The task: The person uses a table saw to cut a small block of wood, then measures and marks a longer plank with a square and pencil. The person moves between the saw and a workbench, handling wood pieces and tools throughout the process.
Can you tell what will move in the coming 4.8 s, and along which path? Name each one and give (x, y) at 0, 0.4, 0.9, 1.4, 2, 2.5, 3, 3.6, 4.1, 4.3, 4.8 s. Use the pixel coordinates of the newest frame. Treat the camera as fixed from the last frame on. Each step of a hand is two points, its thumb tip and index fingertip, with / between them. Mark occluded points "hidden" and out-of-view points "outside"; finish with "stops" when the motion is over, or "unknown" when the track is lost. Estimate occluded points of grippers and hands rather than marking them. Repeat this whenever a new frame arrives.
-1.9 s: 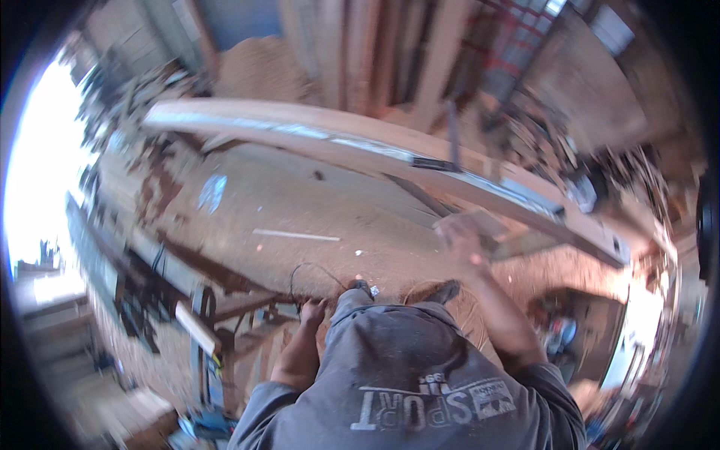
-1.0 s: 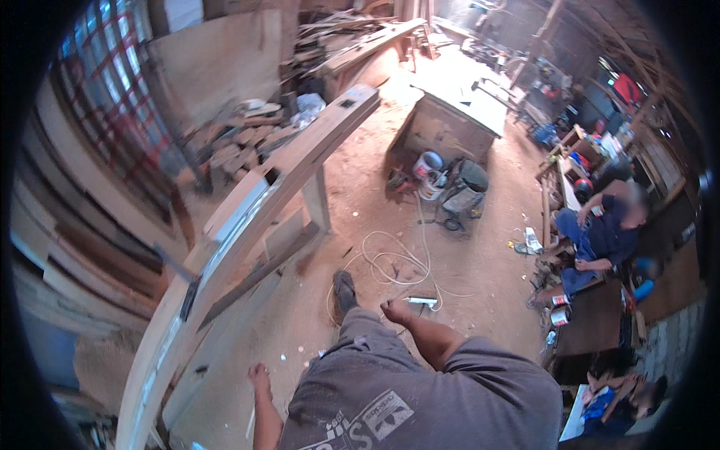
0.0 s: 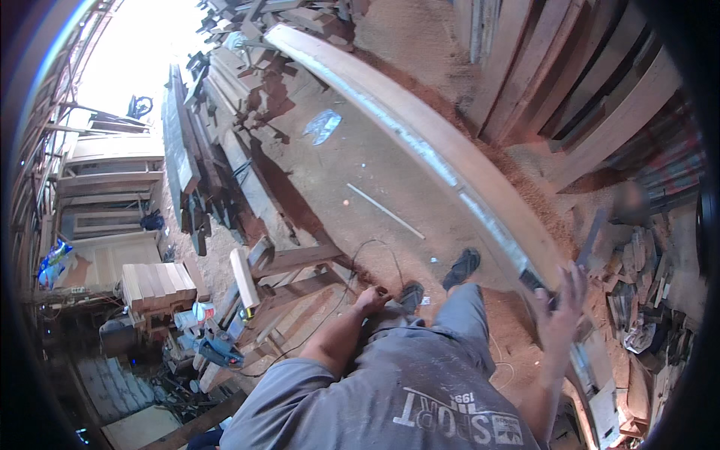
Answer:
metal try square with black handle: (585, 250) (582, 257) (572, 256) (575, 256) (586, 256) (592, 246) (597, 236) (443, 183) (368, 204) (345, 198) hidden
left hand: (391, 295)/(385, 294) (400, 275)/(393, 277) (395, 266)/(390, 268) (401, 266)/(395, 265) (430, 269)/(421, 271) (411, 272)/(406, 275) (414, 269)/(411, 271) (436, 230)/(450, 234) (370, 229)/(384, 223) (347, 223)/(356, 222) (361, 316)/(369, 323)
right hand: (544, 290)/(565, 267) (517, 290)/(545, 262) (504, 295)/(527, 266) (507, 297)/(531, 269) (521, 288)/(553, 256) (527, 280)/(559, 243) (548, 253)/(564, 230) (458, 246)/(455, 227) (410, 254)/(401, 234) (386, 225)/(385, 212) (301, 201)/(306, 196)

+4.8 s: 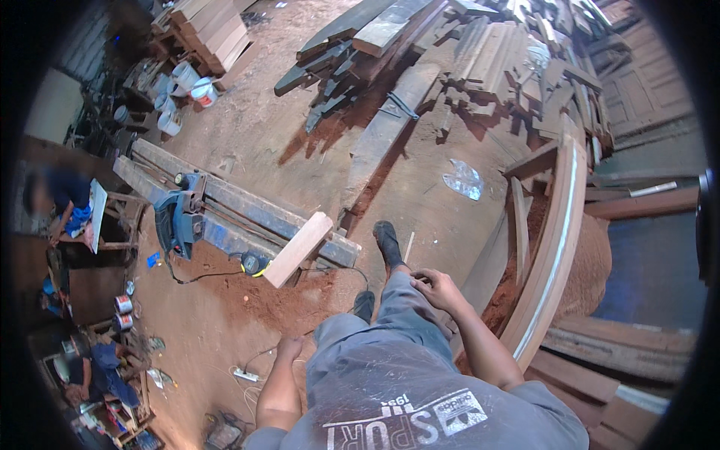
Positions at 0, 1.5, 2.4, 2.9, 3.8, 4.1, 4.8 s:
metal try square with black handle: hidden hidden (384, 331) (380, 345) (381, 399) (355, 421) (268, 420)
short pale wood block: (298, 249) (298, 249) (363, 307) (290, 270) hidden hidden hidden
long wooden plank with mortise holes: (559, 264) (559, 264) (559, 264) (559, 264) (559, 264) (559, 264) outside
left hand: (303, 336)/(298, 341) (369, 307)/(368, 321) (396, 324)/(401, 328) (378, 339)/(386, 342) (372, 398)/(380, 391) (346, 424)/(352, 415) outside
right hand: (413, 281)/(415, 274) (378, 182)/(379, 187) (379, 274)/(349, 292) (319, 255)/(288, 247) (320, 381)/(306, 375) (323, 417)/(308, 425) (270, 424)/(269, 417)

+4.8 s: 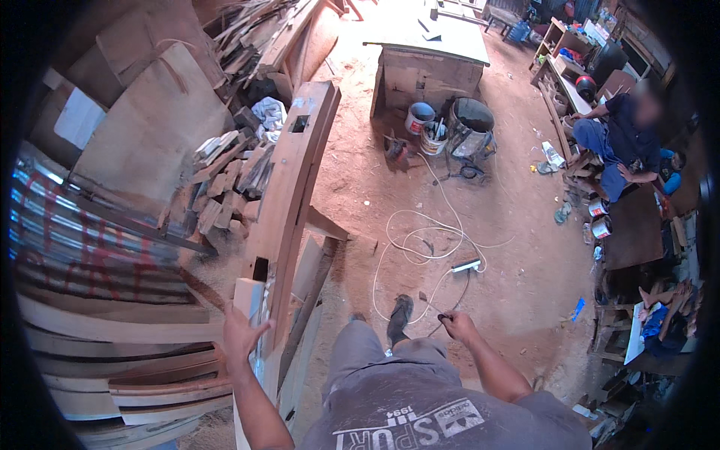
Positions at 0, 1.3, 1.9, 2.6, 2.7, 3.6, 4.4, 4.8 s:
metal try square with black handle: (443, 319) (435, 291) (433, 274) (434, 248) (437, 246) hidden (416, 237) (422, 238)
long wooden plank with mortise holes: (245, 366) (231, 344) (251, 348) (274, 350) (272, 352) (254, 357) (252, 348) (258, 309)
left hand: (272, 326)/(230, 298) (246, 339)/(207, 316) (271, 340)/(231, 319) (289, 332)/(262, 313) (284, 329)/(262, 312) (272, 317)/(261, 302) (284, 323)/(256, 309) (285, 290)/(258, 281)
right hand: (440, 320)/(442, 318) (425, 284)/(430, 290) (424, 277)/(430, 282) (431, 255)/(441, 262) (428, 249)/(437, 256) (387, 265)/(396, 265) (412, 243)/(426, 255) (423, 246)/(432, 258)

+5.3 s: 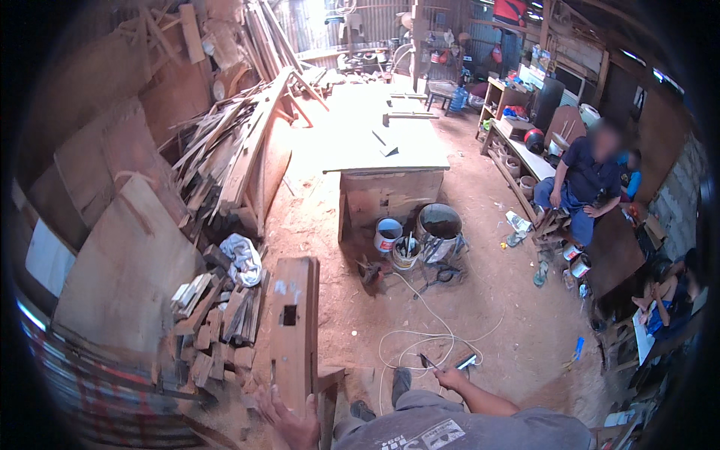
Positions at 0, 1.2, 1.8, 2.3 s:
metal try square with black handle: (430, 362) (346, 227) (287, 226) (273, 206)
left hand: (310, 400)/(274, 389) (340, 231)/(335, 235) (291, 224)/(286, 229) (275, 204)/(270, 209)
right hand: (432, 370)/(442, 381) (397, 268)/(401, 269) (387, 239)/(390, 248) (362, 180)/(365, 189)

